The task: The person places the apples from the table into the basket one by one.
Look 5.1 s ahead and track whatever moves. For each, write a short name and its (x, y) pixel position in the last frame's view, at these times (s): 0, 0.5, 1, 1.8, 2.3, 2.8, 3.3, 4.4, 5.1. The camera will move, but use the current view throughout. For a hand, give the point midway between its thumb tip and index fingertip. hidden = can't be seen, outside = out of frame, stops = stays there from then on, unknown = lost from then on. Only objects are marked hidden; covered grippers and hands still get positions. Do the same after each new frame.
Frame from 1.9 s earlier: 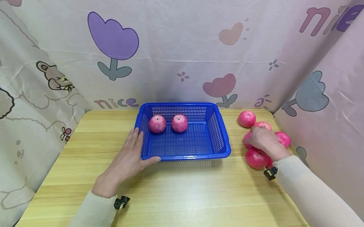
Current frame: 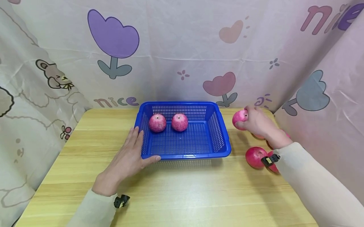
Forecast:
pink-red apple: (241, 120) (220, 110) (207, 114) (204, 121) (203, 124) stops
right hand: (239, 117) (217, 107) (203, 111) (198, 119) stops

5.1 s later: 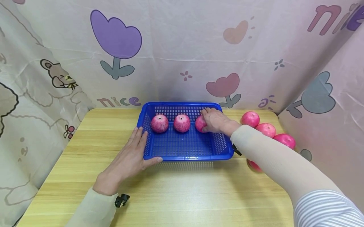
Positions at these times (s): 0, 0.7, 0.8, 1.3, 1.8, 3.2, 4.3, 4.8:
right hand: (199, 122) (200, 114) (201, 114) (209, 113) (219, 113) (248, 113) (246, 118) (243, 120)

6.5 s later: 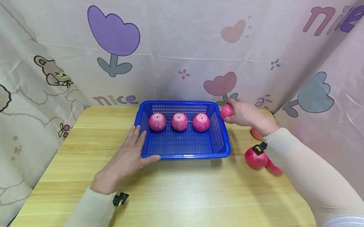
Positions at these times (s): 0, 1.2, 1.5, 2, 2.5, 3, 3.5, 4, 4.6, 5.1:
red apple: (229, 113) (174, 126) (170, 130) (168, 133) stops
right hand: (223, 111) (168, 127) (164, 130) (161, 132) (162, 133) (163, 134) (163, 134) (162, 129) (178, 115) (197, 116)

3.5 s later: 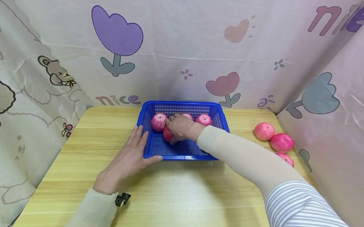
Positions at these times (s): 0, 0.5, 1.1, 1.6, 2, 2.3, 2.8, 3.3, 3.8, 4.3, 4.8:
right hand: (165, 134) (165, 129) (181, 116) (200, 117) (211, 119) (222, 118) (241, 115) (254, 116) (262, 120) (263, 125) (261, 129)

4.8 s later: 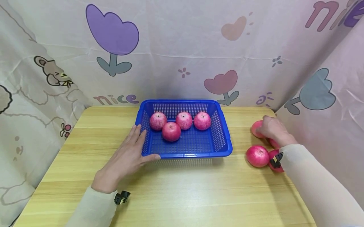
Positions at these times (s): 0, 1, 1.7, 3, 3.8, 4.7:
pale pink apple: (260, 129) (257, 130) (255, 123) (203, 121) (196, 130) (194, 133)
right hand: (259, 127) (253, 126) (252, 121) (201, 119) (189, 129) (188, 133)

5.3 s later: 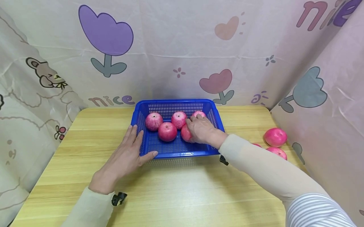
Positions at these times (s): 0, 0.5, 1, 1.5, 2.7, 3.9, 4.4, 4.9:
deep red apple: (255, 148) (255, 148) (255, 148) (255, 148) (255, 148) (255, 148) (252, 153) (248, 147)
right hand: (185, 132) (184, 132) (185, 132) (185, 129) (220, 114) (242, 145) (246, 154) (243, 146)

